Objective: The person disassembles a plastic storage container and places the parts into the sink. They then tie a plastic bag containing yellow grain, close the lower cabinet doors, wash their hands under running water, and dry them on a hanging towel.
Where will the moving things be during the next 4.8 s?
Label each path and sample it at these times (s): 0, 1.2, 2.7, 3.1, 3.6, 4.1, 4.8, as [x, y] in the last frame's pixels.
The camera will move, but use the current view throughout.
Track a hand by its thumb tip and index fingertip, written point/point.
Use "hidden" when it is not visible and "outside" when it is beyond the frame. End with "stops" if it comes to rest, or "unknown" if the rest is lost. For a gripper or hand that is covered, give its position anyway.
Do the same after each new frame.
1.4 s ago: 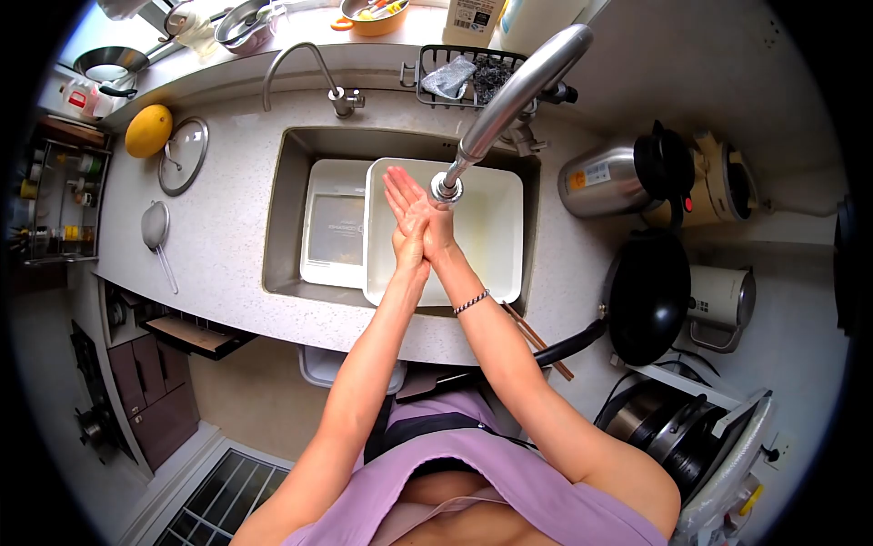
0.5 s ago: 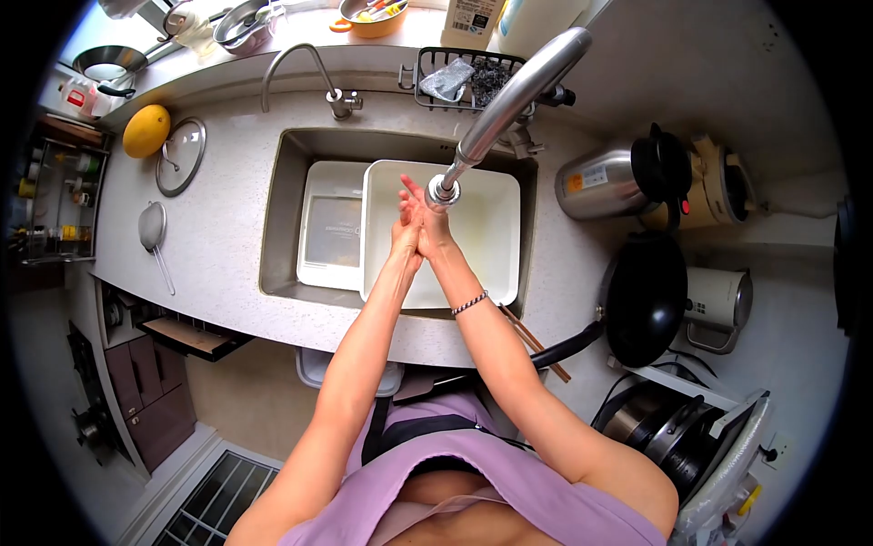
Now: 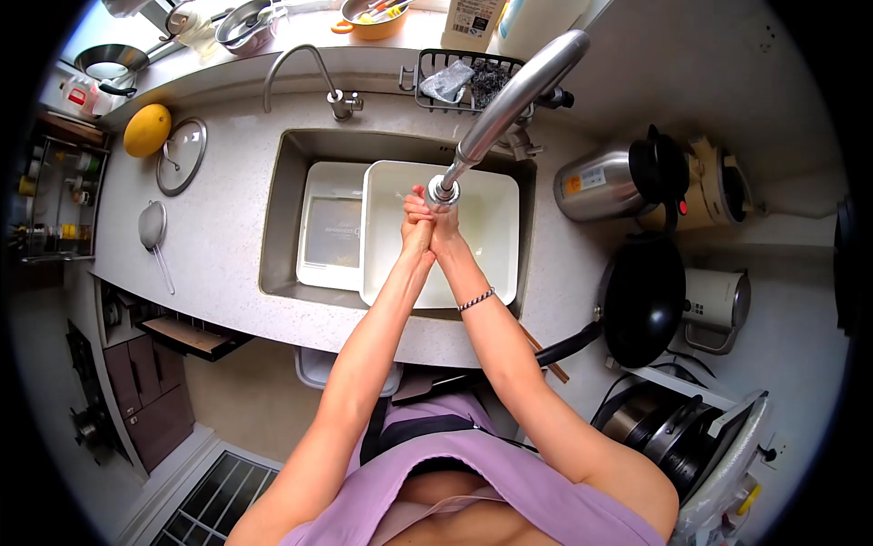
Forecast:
left hand: [445, 211]/[425, 198] [431, 225]/[427, 211] [433, 216]/[444, 209] [448, 243]/[447, 217] [322, 215]/[347, 197] [306, 312]/[307, 291] [322, 336]/[322, 315]
right hand: [429, 186]/[414, 187] [435, 180]/[407, 173] [462, 200]/[492, 186] [508, 162]/[547, 150] [387, 264]/[386, 250] [383, 451]/[366, 424] [412, 431]/[422, 436]

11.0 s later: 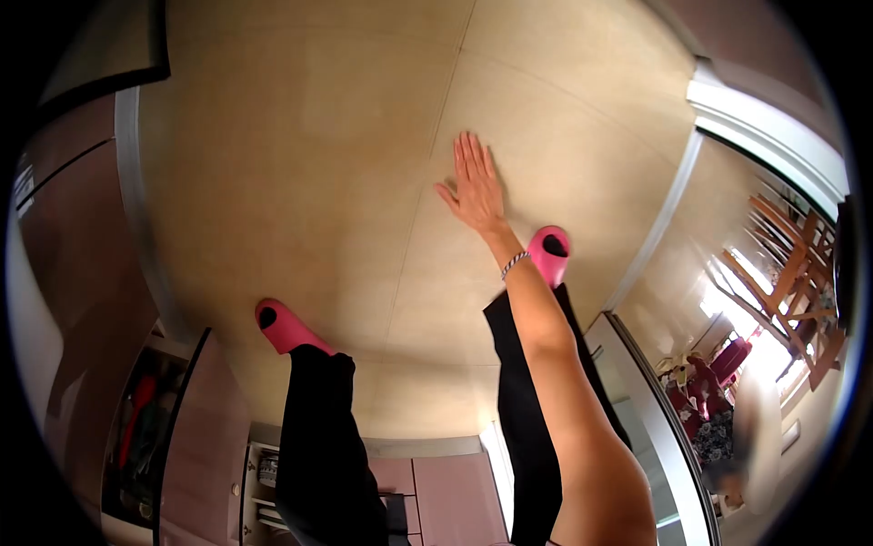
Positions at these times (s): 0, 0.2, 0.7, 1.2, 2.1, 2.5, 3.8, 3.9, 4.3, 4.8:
right hand: [437, 185]/[460, 141] [398, 199]/[412, 154] [334, 274]/[315, 245] [390, 355]/[372, 383] unknown

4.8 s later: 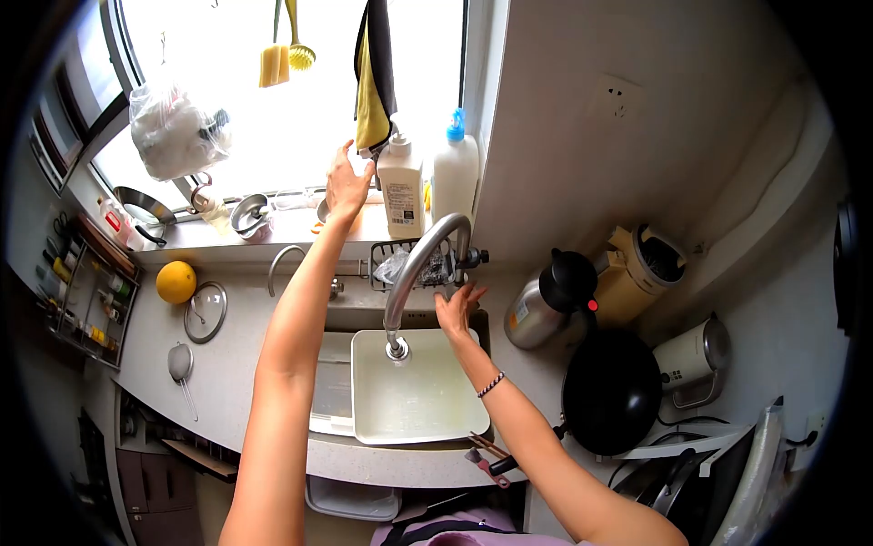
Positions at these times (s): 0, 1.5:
yellow and dark gray towel: [372, 85] [352, 67]
left hand: [368, 165]/[351, 145] [342, 85]/[317, 85]
right hand: [436, 296]/[474, 281] [354, 80]/[318, 83]

